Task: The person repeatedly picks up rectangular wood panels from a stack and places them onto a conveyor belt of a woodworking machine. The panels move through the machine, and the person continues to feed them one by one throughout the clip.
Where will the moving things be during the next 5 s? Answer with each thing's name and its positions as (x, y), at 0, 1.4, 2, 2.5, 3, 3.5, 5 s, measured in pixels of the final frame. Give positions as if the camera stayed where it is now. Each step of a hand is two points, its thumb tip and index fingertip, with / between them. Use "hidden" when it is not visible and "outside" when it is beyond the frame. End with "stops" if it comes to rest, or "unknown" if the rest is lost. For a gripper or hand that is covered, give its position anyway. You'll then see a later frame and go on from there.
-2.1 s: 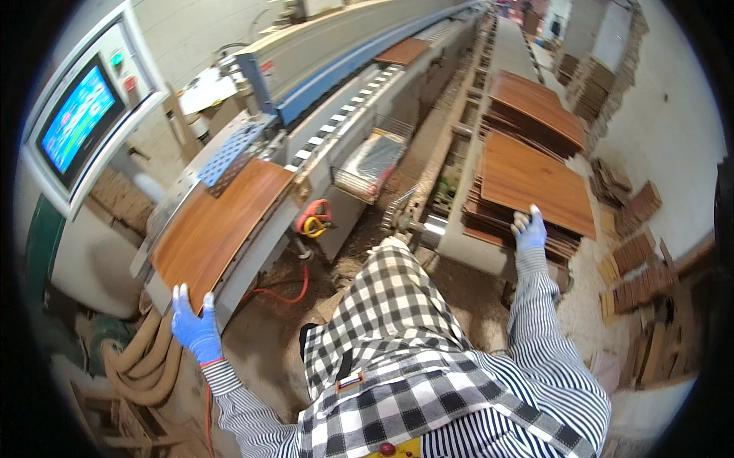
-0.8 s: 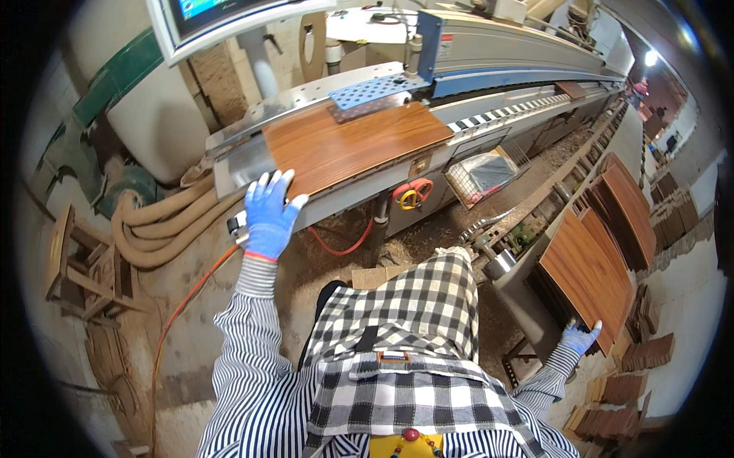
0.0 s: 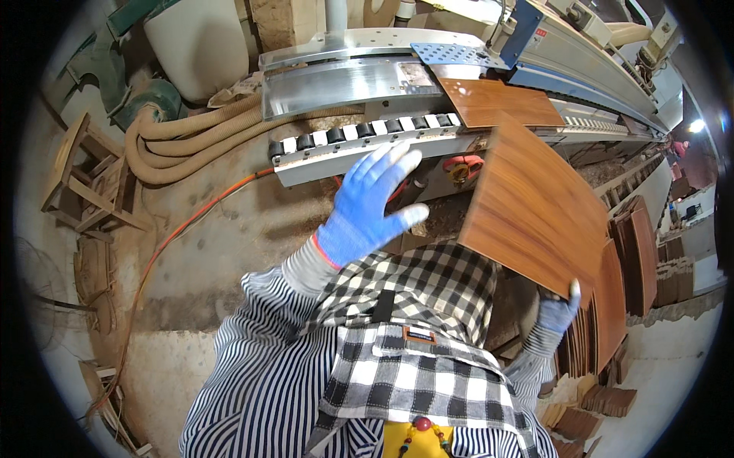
brown wood-grain panel: (537, 210) (384, 129) (391, 94) (450, 90) (457, 93) (469, 93) (666, 132)
brown wood-grain panel: (609, 303) (609, 303) (609, 303) (609, 303) (608, 304) (601, 305) (556, 236)
left hand: (423, 210)/(412, 154) (343, 144)/(323, 113) (330, 151)/(313, 119) (291, 156)/(279, 125) (283, 158)/(273, 129) (277, 157)/(271, 131) (411, 203)/(406, 158)
right hand: (575, 282)/(568, 270) (583, 271)/(593, 258) (587, 271)/(588, 259) (577, 288)/(591, 274) (574, 289)/(580, 276) (590, 322)/(579, 321) (563, 310)/(561, 300)

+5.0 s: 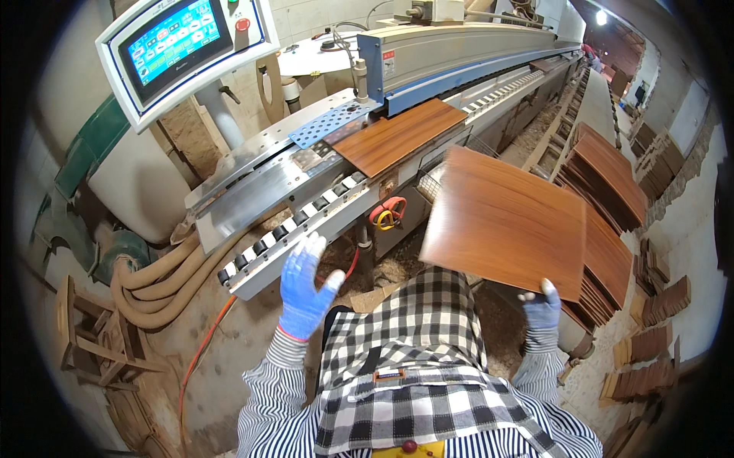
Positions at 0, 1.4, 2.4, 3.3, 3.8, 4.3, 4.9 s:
brown wood-grain panel: (508, 222) (296, 191) (293, 191) (295, 194) (305, 187) (352, 160) (501, 79)
brown wood-grain panel: (604, 252) (595, 241) (580, 256) (574, 255) (576, 257) (576, 258) (475, 215)
left hand: (342, 274)/(320, 240) (266, 258)/(237, 238) (263, 259)/(236, 240) (247, 269)/(230, 248) (257, 261)/(239, 239) (312, 221)/(296, 195) (347, 293)/(319, 253)
right hand: (546, 282)/(540, 276) (552, 242)/(547, 227) (574, 280)/(562, 283) (587, 289)/(576, 290) (593, 292)/(583, 294) (601, 298)/(594, 298) (536, 262)/(528, 251)

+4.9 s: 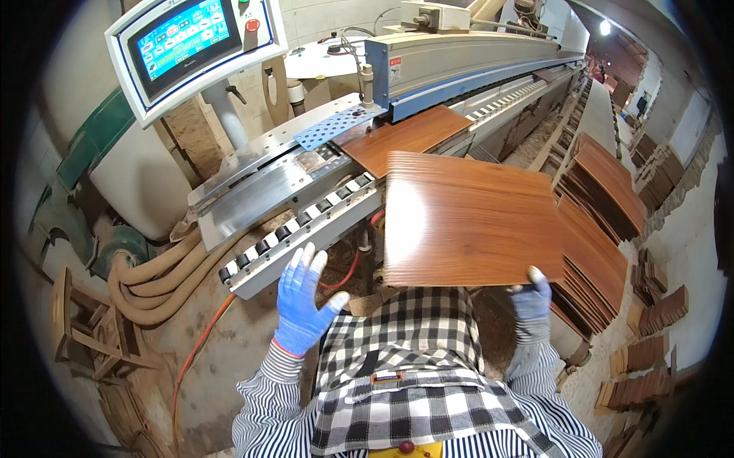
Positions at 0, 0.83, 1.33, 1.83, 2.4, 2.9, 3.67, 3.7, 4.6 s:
brown wood-grain panel: (474, 221) (294, 197) (297, 192) (299, 192) (297, 192) (297, 196) (341, 171) (344, 169) (536, 89)
brown wood-grain panel: (592, 254) (592, 254) (590, 248) (591, 253) (578, 262) (569, 262) (569, 263) (569, 263) (350, 232)
left hand: (345, 295)/(319, 255) (263, 261)/(239, 242) (268, 257)/(240, 238) (269, 257)/(240, 237) (268, 257)/(240, 237) (249, 267)/(232, 248) (301, 232)/(282, 209) (306, 229)/(287, 205) (320, 321)/(290, 283)
right hand: (533, 268)/(526, 256) (492, 236)/(494, 216) (545, 245)/(544, 231) (568, 272)/(562, 273) (567, 279)/(556, 287) (577, 294)/(569, 297) (594, 309)/(585, 307) (593, 308)/(585, 307) (434, 243)/(423, 240)

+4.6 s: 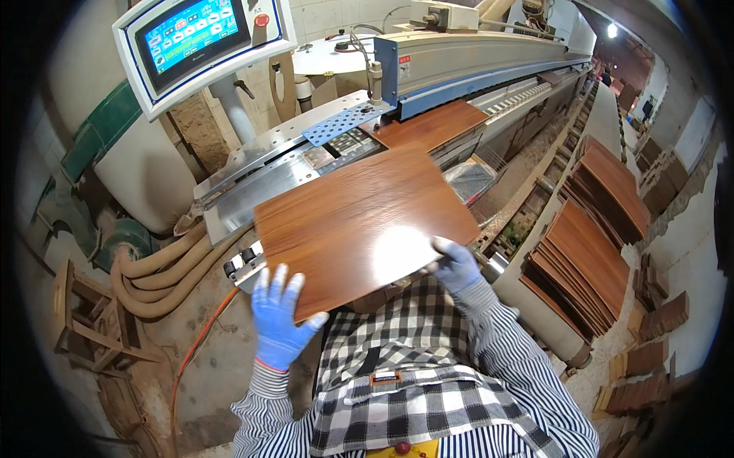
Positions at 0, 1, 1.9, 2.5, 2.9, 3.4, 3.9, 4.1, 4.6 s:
brown wood-grain panel: (362, 227) (320, 184) (325, 180) (321, 178) (319, 187) (314, 184) (353, 164) (370, 155) (419, 130)
brown wood-grain panel: (589, 254) (589, 254) (596, 261) (587, 264) (592, 281) (594, 286) (594, 284) (593, 280) (461, 220)
left hand: (326, 315)/(297, 277) (265, 242)/(244, 223) (261, 239)/(240, 222) (257, 237)/(238, 218) (263, 244)/(245, 223) (261, 256)/(244, 235) (317, 221)/(298, 199) (335, 210)/(322, 185) (365, 294)/(342, 250)
right hand: (441, 241)/(430, 238) (542, 244)/(547, 233) (550, 265)/(558, 263) (619, 314)/(616, 320) (620, 340)/(615, 334) (602, 326)/(587, 326) (604, 325)/(594, 325) (603, 324)/(595, 324) (525, 268)/(516, 259)

